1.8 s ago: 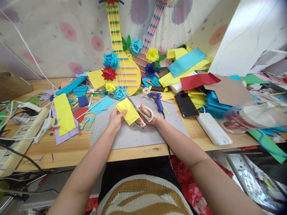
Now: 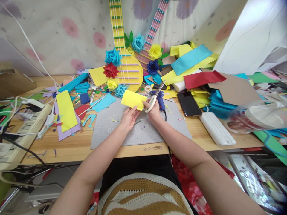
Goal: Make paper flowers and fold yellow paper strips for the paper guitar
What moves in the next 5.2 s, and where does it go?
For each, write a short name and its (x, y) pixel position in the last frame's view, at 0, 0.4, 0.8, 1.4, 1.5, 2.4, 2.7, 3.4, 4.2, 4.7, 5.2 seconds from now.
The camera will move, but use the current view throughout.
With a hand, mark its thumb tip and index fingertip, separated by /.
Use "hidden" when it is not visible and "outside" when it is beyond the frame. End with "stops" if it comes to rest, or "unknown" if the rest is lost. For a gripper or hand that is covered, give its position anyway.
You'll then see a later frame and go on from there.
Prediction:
folded yellow paper: (134, 100) (128, 102) (111, 104) (111, 103) (111, 104) (117, 102) (117, 102) (117, 104) (121, 105) (125, 105) (126, 106)
white-handled scissors: (154, 99) (149, 100) (144, 108) (139, 115) (139, 115) (140, 111) (140, 111) (140, 112) (141, 114) (141, 112) (141, 111)
left hand: (136, 106)/(136, 104) (130, 106)/(128, 104) (111, 107)/(111, 105) (112, 107)/(112, 105) (112, 108)/(112, 105) (119, 108)/(119, 104) (119, 108)/(118, 104) (120, 108)/(119, 104) (124, 110)/(122, 106) (126, 111)/(126, 108) (128, 111)/(127, 108)
right hand: (143, 101)/(150, 100) (139, 104)/(145, 102) (149, 102)/(141, 116) (142, 105)/(137, 124) (142, 105)/(137, 124) (144, 102)/(136, 118) (143, 104)/(138, 118) (145, 102)/(139, 119) (148, 102)/(139, 121) (148, 101)/(137, 120) (147, 101)/(139, 117)

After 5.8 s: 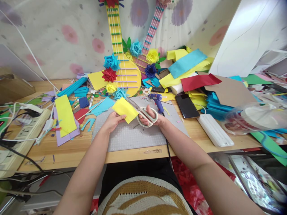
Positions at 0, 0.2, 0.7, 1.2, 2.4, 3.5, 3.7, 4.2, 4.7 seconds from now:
folded yellow paper: (126, 110) (124, 109) (121, 110) (121, 114) (131, 109) (110, 104) (111, 105) (114, 104) (116, 103)
white-handled scissors: (141, 112) (141, 114) (143, 114) (144, 106) (143, 104) (138, 118) (138, 118) (136, 116) (136, 112)
left hand: (127, 115)/(126, 112) (126, 115)/(125, 111) (123, 114)/(121, 109) (120, 118)/(122, 115) (122, 105)/(121, 101) (111, 108)/(111, 106) (112, 108)/(111, 106) (115, 108)/(115, 106) (118, 107)/(117, 104)
right hand: (145, 104)/(141, 118) (145, 105)/(141, 122) (148, 104)/(143, 121) (138, 112)/(143, 111) (134, 113)/(138, 108) (140, 110)/(137, 127) (140, 110)/(136, 126) (139, 107)/(133, 123) (138, 104)/(132, 118)

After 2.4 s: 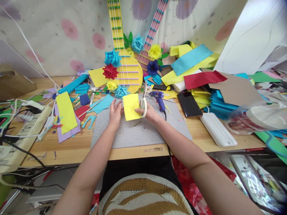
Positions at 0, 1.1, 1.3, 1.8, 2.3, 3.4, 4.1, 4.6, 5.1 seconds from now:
folded yellow paper: (131, 107) (111, 102) (111, 102) (115, 101) (117, 100) (124, 104) (130, 110) (126, 108) (123, 107)
white-handled scissors: (144, 102) (139, 116) (139, 116) (137, 114) (137, 110) (141, 111) (144, 113) stops
left hand: (122, 103)/(121, 99) (112, 106)/(111, 103) (113, 106)/(112, 103) (116, 106)/(116, 103) (119, 104)/(118, 102) (125, 109)/(123, 105) (132, 110)/(129, 107) (127, 107)/(125, 106) (123, 107)/(121, 105)
right hand: (135, 110)/(139, 106) (141, 108)/(138, 125) (141, 108)/(137, 124) (140, 105)/(133, 121) (139, 102)/(133, 116) (143, 113)/(146, 109) (136, 112)/(138, 103) (191, 110)/(189, 104) (196, 110)/(192, 104)

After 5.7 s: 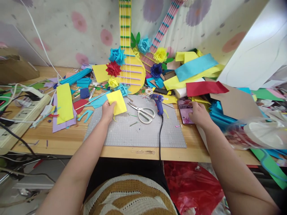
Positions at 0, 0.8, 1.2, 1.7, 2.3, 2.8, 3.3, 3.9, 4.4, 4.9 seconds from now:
right hand: (191, 112)/(187, 105) (195, 117)/(189, 108) (191, 118)/(186, 110) (198, 117)/(194, 111) (200, 118)/(196, 112) (198, 117)/(194, 113) (204, 121)/(197, 117) (203, 120)/(197, 120) (200, 118)/(194, 113) (197, 116)/(193, 111)

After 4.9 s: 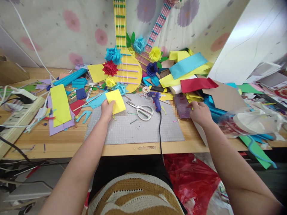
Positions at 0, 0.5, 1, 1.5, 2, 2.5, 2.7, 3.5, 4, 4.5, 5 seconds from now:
folded yellow paper: (116, 102) (116, 102) (115, 102) (115, 102) (115, 102) (115, 102) (115, 102) (119, 106) (124, 108) (127, 111) (120, 106)
left hand: (115, 101)/(114, 100) (115, 101)/(114, 100) (115, 101)/(114, 100) (115, 102)/(114, 100) (115, 101)/(114, 100) (115, 102)/(114, 100) (115, 101)/(114, 100) (120, 105)/(118, 103) (126, 108)/(124, 106) (128, 110)/(126, 107) (120, 105)/(119, 103)
right hand: (192, 110)/(188, 106) (191, 113)/(186, 109) (196, 111)/(191, 107) (197, 111)/(192, 107) (188, 112)/(182, 107) (191, 112)/(186, 107) (189, 113)/(184, 109) (176, 115)/(172, 111) (132, 109)/(136, 104) (133, 112)/(134, 107) (175, 109)/(176, 111)

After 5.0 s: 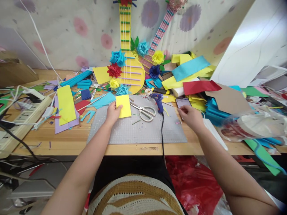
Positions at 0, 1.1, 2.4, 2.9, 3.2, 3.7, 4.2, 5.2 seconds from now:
folded yellow paper: (123, 106) (122, 106) (121, 106) (121, 106) (121, 107) (121, 106) (122, 108) (131, 108)
right hand: (178, 111)/(179, 112) (190, 116)/(198, 110) (185, 116)/(186, 110) (188, 115)/(189, 109) (187, 115)/(186, 110) (186, 110)/(184, 104) (173, 119)/(170, 121) (135, 108)/(137, 108)

